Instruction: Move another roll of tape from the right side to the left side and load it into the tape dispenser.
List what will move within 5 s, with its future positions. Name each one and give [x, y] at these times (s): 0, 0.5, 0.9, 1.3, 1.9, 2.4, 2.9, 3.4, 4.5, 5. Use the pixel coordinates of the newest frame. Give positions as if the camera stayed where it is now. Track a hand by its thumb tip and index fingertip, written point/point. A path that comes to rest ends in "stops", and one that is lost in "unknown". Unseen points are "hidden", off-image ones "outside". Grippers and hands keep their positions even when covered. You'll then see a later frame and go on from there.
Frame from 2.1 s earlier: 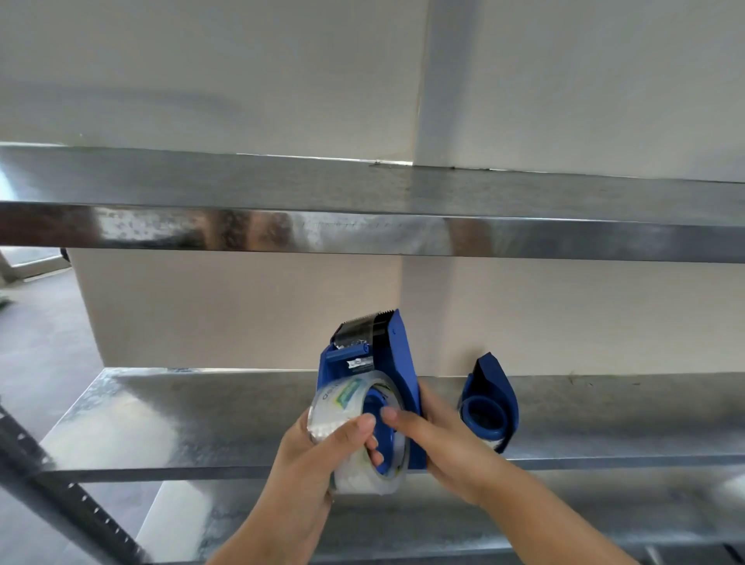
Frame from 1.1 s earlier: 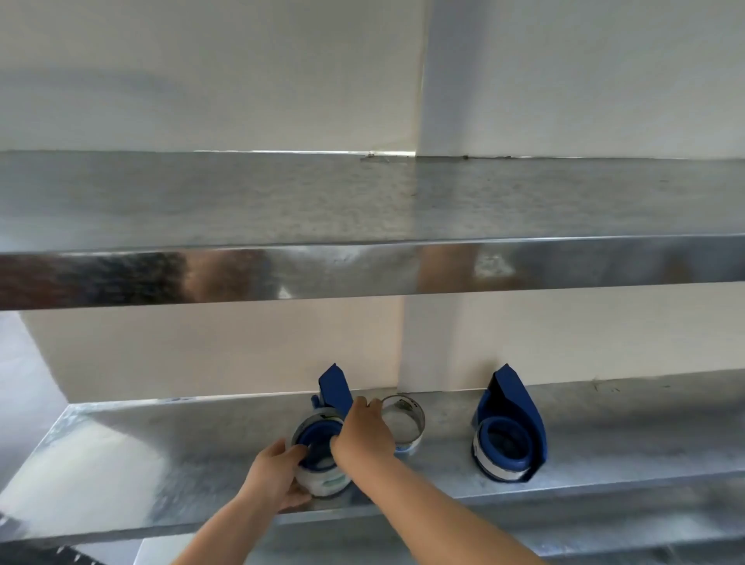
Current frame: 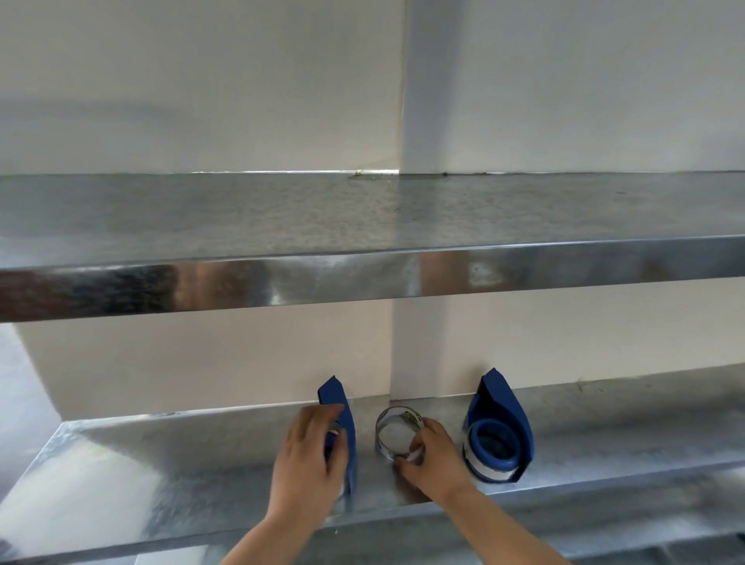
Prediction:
empty tape core: [399, 433] [503, 413] [731, 416] outside outside outside outside outside stops
roll of clear packing tape: hidden outside outside outside outside outside outside outside outside [690, 430]
left hand: [342, 431]/[344, 412] [485, 446]/[467, 396] [703, 445]/[690, 404] outside outside outside outside outside outside outside/[697, 427]
right hand: [392, 459]/[409, 450] [491, 445]/[512, 439] [698, 444]/[725, 424] outside outside outside outside outside outside outside/[690, 400]

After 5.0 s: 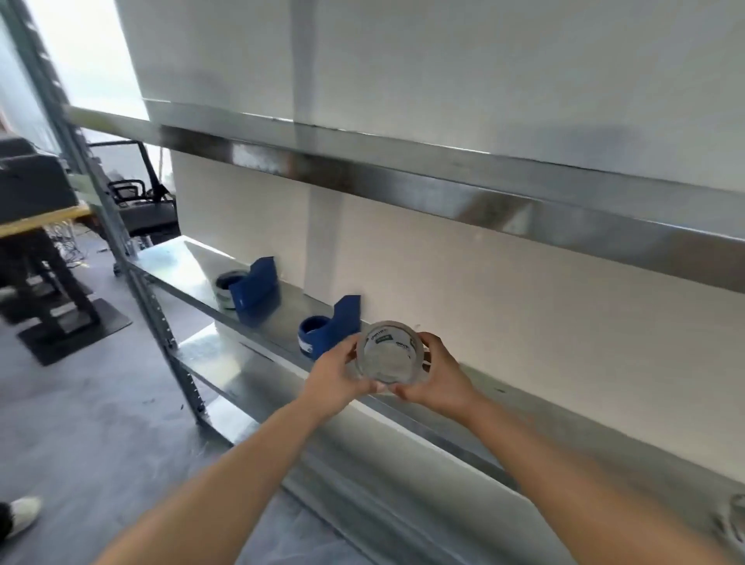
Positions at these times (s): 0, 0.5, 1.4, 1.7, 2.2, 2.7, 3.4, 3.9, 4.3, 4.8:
blue tape dispenser: [332, 327] [332, 327] [332, 327] [313, 346] [318, 327] [310, 316] [298, 308] [307, 313] [311, 309] [295, 318]
empty tape core: [312, 340] [312, 340] [312, 340] [307, 344] [306, 316] [298, 294] [273, 305] [281, 308] [277, 296] [281, 283]
roll of clear packing tape: [390, 354] [294, 316] [308, 285] [301, 287] [322, 296] [324, 296] [348, 334] [335, 321] stops
left hand: [391, 387]/[377, 340] [293, 341]/[289, 306] [299, 317]/[297, 321] [312, 330]/[306, 333] [314, 310]/[318, 311] [309, 284]/[312, 288] [273, 300]/[281, 297] [274, 305]/[288, 303] [281, 303]/[294, 303] [276, 301]/[286, 298]
right hand: [389, 387]/[409, 338] [283, 344]/[308, 305] [295, 303]/[336, 283] [283, 302]/[334, 293] [316, 316]/[350, 305] [317, 310]/[357, 320] [345, 363]/[395, 341] [334, 342]/[396, 316] [267, 315]/[302, 290] [278, 305]/[303, 286]

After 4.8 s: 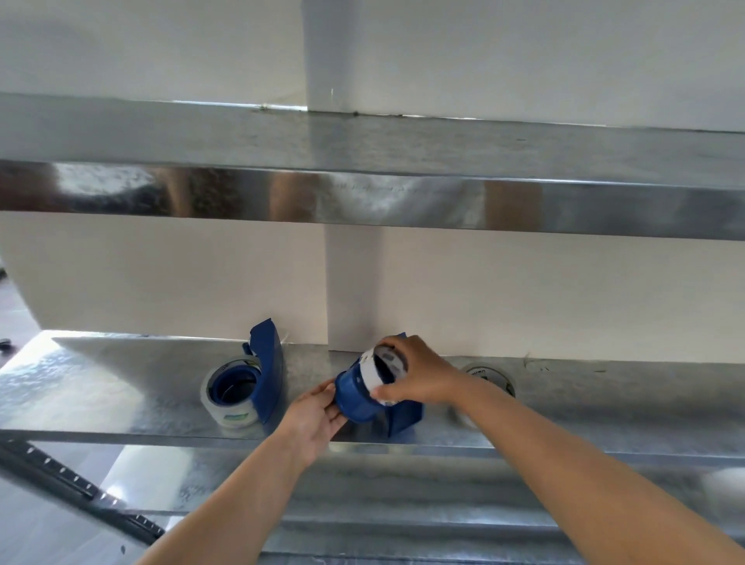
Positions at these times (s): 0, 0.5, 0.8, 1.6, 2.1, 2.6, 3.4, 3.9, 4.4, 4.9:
blue tape dispenser: [372, 398] [377, 386] [377, 386] [389, 386] [393, 407] [392, 410] [394, 375] [394, 412] [379, 376] [386, 379]
empty tape core: [383, 373] [574, 394] [569, 399] [574, 414] stops
roll of clear packing tape: [487, 390] [487, 390] [487, 390] [474, 381] [406, 382] [395, 402] [392, 393] [394, 394] [407, 407] [409, 412]
left hand: [338, 388]/[351, 378] [333, 397]/[344, 386] [336, 398]/[346, 388] [352, 389]/[363, 380] [367, 383]/[382, 378] [367, 372]/[396, 379] [407, 402]/[403, 378] [416, 418]/[404, 372] [420, 439]/[410, 396] [421, 451]/[413, 407]
right hand: [372, 399]/[373, 352] [556, 413]/[584, 364] [548, 423]/[577, 369] [457, 386]/[479, 358] [392, 388]/[418, 355] [386, 410]/[399, 370] [400, 411]/[388, 375] [396, 389]/[388, 357] [397, 354]/[399, 357] [415, 348]/[421, 359]

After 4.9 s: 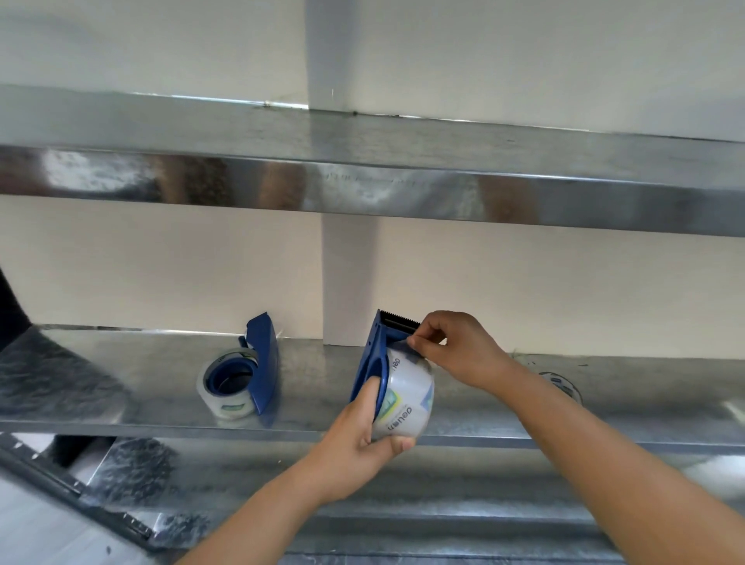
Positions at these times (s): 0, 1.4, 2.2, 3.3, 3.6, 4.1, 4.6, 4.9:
blue tape dispenser: [382, 365] [389, 381] [395, 409] [400, 373] [407, 367] [402, 372] [381, 373] [361, 374]
roll of clear packing tape: [405, 393] [385, 412] [369, 436] [368, 400] [372, 397] [383, 396] [372, 389] [352, 390]
left hand: [415, 433]/[408, 392] [402, 437]/[406, 403] [400, 452]/[397, 437] [373, 446]/[380, 400] [380, 437]/[381, 389] [381, 402]/[377, 399] [352, 375]/[355, 398] [331, 378]/[332, 397]
right hand: [409, 338]/[415, 348] [413, 335]/[417, 342] [411, 337]/[420, 342] [422, 322]/[420, 327] [417, 319]/[396, 322] [399, 371]/[395, 336] [386, 368]/[379, 352] [365, 367]/[361, 350]

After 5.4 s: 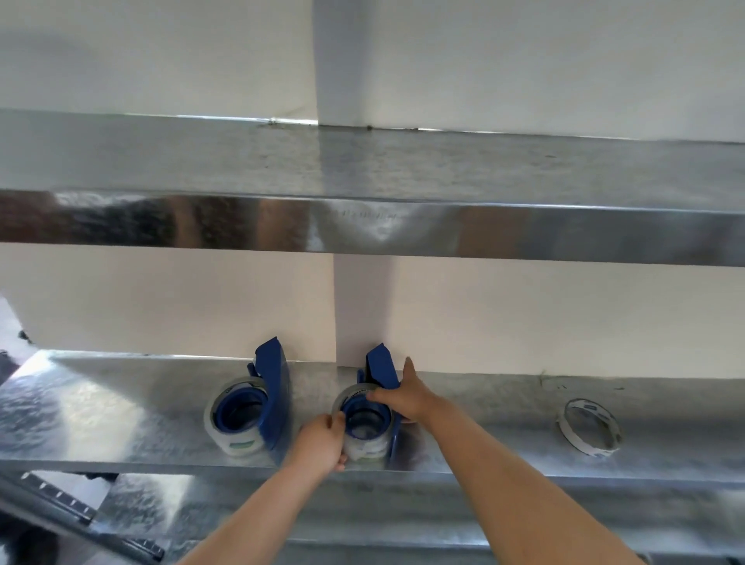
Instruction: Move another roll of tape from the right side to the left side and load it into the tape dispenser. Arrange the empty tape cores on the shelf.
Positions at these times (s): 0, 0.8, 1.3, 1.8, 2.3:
empty tape core: [590, 426] [590, 426] [692, 413] outside outside
left hand: [340, 410]/[344, 430] [589, 467]/[559, 395] [699, 439]/[684, 398] outside outside
right hand: [365, 394]/[407, 358] [598, 461]/[641, 406] [719, 438]/[688, 386] outside outside

